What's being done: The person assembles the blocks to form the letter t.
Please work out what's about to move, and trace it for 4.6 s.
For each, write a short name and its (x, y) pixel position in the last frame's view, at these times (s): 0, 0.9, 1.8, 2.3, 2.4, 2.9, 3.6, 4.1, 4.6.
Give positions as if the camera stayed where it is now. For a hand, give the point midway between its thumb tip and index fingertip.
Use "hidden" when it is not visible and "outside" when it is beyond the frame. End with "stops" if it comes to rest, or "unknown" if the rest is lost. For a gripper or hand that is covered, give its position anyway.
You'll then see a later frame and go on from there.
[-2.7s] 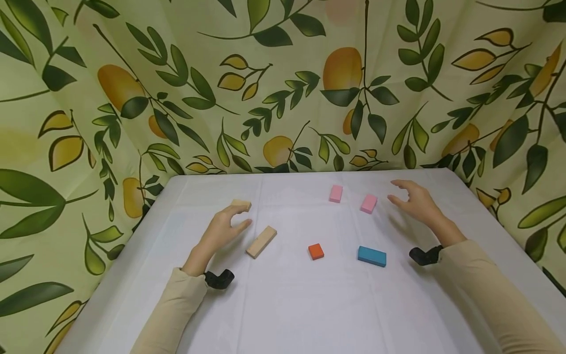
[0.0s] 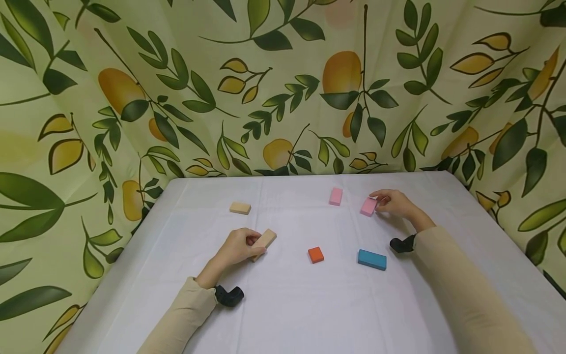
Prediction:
long wooden block: (263, 244) (262, 243) (263, 242) (268, 239) (269, 237) (273, 235) (278, 231) (279, 230) (283, 228)
pink block: (369, 206) (369, 208) (369, 208) (368, 209) (367, 209) (365, 210) (362, 211) (358, 213) (355, 213)
left hand: (264, 246) (265, 246) (266, 245) (269, 241) (269, 241) (274, 237) (279, 232) (282, 230) (285, 229)
right hand: (378, 204) (375, 207) (376, 211) (376, 211) (375, 211) (374, 212) (372, 213) (366, 214) (365, 215)

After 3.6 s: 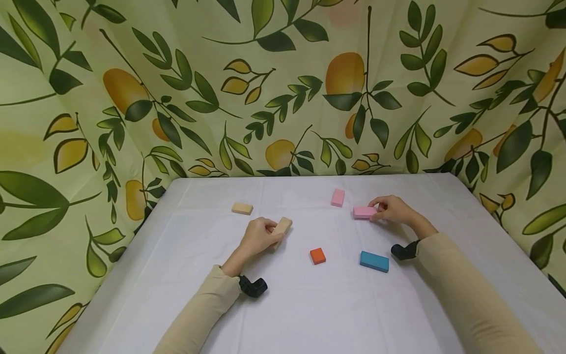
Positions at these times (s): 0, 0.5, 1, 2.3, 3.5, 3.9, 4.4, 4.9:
long wooden block: (280, 232) (281, 231) (285, 228) (293, 227) (301, 229) stops
pink block: (364, 212) (360, 214) (357, 214) (353, 215) (347, 216) (344, 216) (340, 216) (335, 216)
left hand: (281, 233) (284, 231) (287, 229) (295, 229) (303, 231) (304, 230) stops
right hand: (374, 215) (369, 216) (367, 216) (362, 217) (354, 218) (352, 218) (348, 218) (343, 217)

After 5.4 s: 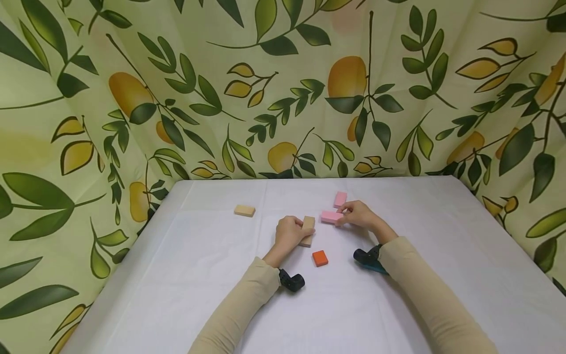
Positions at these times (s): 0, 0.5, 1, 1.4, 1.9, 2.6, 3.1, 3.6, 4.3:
pink block: (332, 217) (329, 215) (325, 214) (322, 214) stops
left hand: (311, 231) (312, 230) (311, 231) (311, 231) (310, 231) (310, 231) (311, 231) (307, 230) (296, 226)
right hand: (340, 220) (337, 218) (332, 217) (329, 216) (328, 216) (328, 217) (328, 217) (327, 211) (323, 218)

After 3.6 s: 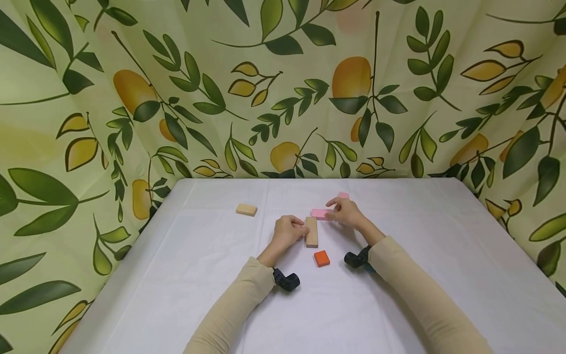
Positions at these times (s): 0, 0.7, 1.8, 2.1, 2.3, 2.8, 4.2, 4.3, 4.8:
left hand: (310, 231) (299, 226) (289, 222) (285, 221) (282, 220) (274, 218) (249, 208) stops
right hand: (330, 212) (325, 219) (316, 232) stops

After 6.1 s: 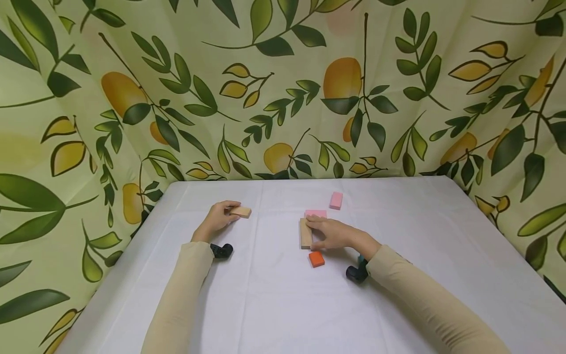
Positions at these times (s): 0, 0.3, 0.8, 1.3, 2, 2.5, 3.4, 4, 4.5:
short wooden block: (241, 211) (242, 212) (243, 212) (246, 211) (248, 211) (252, 212) (258, 212) (261, 212) (265, 213)
left hand: (240, 211) (240, 211) (243, 213) (245, 212) (248, 211) (251, 211) (257, 211) (261, 212) (265, 213)

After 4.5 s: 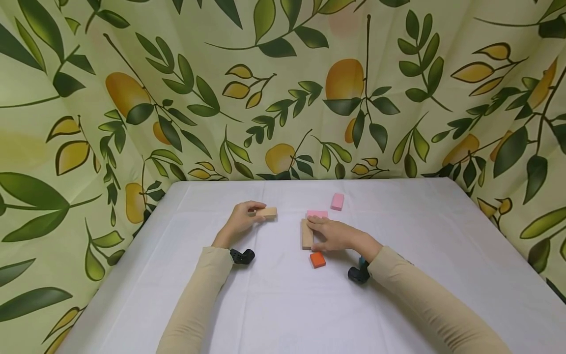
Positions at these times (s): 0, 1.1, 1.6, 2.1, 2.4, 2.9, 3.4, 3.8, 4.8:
short wooden block: (267, 213) (276, 213) (281, 213) (283, 213) (285, 213) (287, 213) (289, 213) stops
left hand: (267, 213) (277, 213) (282, 213) (285, 213) (286, 213) (287, 213) (290, 213) (291, 213) (294, 213)

